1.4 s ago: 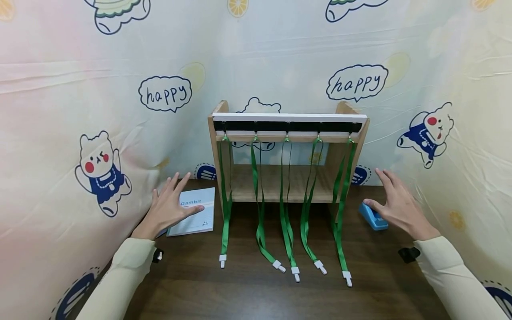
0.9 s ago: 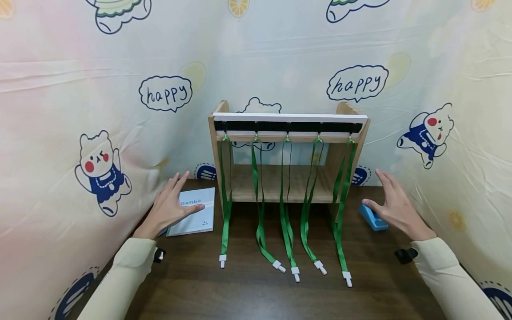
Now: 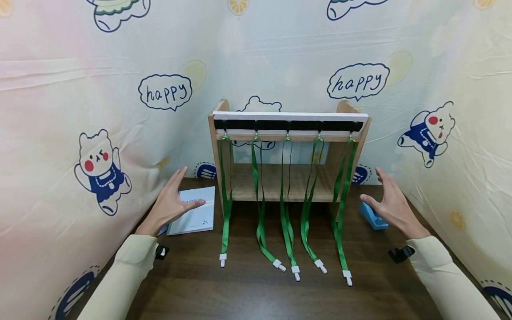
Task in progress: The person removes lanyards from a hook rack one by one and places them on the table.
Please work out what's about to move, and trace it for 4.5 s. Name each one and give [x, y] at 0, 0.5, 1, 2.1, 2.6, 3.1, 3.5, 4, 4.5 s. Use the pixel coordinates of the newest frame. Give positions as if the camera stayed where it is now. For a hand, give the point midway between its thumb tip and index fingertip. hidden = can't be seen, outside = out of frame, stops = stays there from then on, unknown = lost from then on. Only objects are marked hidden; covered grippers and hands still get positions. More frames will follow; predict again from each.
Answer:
left hand: [187, 183] [186, 179] [186, 175] [190, 163] [195, 161] [200, 158] [207, 156] [211, 155] [212, 154]
right hand: [363, 181] [364, 178] [365, 177] [360, 172] [358, 169] [353, 162] [350, 154] [343, 145] [338, 143]

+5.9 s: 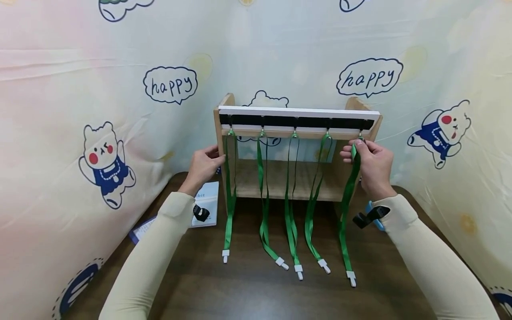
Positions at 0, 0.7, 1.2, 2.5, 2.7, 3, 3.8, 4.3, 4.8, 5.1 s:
green lanyard with white clip: [345, 206] [347, 207] [361, 208] [368, 234] [367, 240] [367, 243] [350, 244] [351, 242] stops
right hand: [346, 140] [352, 138] [376, 140] [377, 190] [370, 198] [359, 205] [337, 208] [344, 206] [352, 209] [355, 212]

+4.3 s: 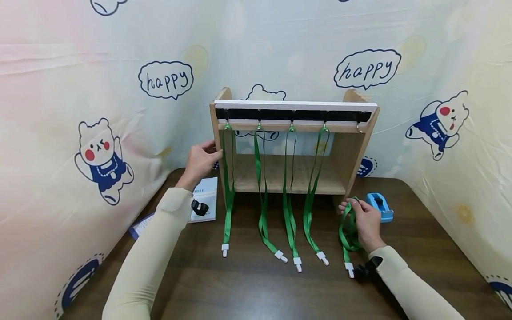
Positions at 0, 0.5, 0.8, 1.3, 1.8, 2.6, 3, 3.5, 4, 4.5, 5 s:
right hand: [342, 199] [350, 202] [353, 205] [357, 202] [367, 184] [366, 148] [344, 141] [330, 135] [321, 134] [314, 134] [308, 135]

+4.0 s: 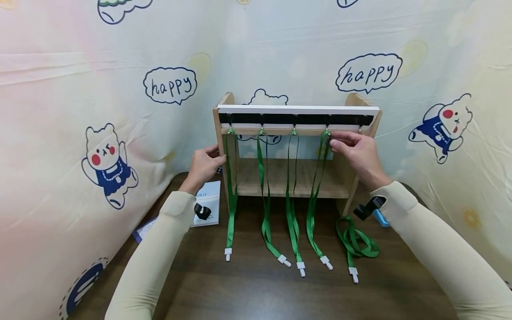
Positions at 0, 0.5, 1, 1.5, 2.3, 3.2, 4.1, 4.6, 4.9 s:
green lanyard with white clip: [311, 204] [309, 204] [310, 204] [309, 203] [311, 204] [326, 206] [326, 226] [324, 234] [321, 233]
right hand: [324, 138] [317, 137] [311, 138] [310, 137] [315, 138] [334, 152] [330, 183] [318, 202] [313, 209]

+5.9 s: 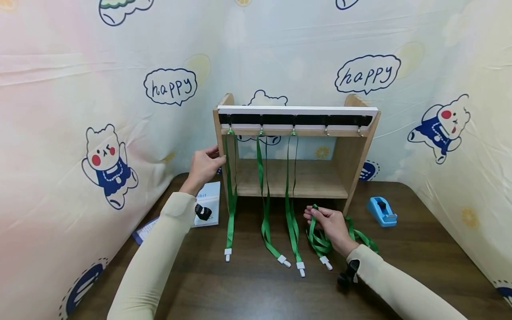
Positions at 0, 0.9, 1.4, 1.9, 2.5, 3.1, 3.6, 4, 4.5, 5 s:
right hand: [303, 209] [311, 209] [315, 210] [315, 209] [320, 200] [327, 182] [327, 161] [320, 148] [306, 141] [294, 140]

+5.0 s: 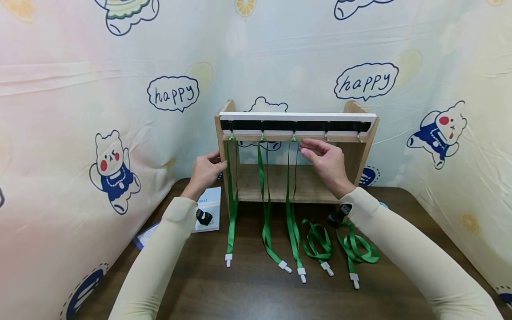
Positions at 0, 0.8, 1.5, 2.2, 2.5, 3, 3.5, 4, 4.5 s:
green lanyard with white clip: [290, 212] [289, 212] [289, 213] [288, 213] [297, 208] [296, 212] [299, 220] [298, 224] [297, 232]
right hand: [295, 145] [282, 147] [276, 146] [281, 146] [284, 147] [287, 147] [297, 162] [296, 186] [294, 204]

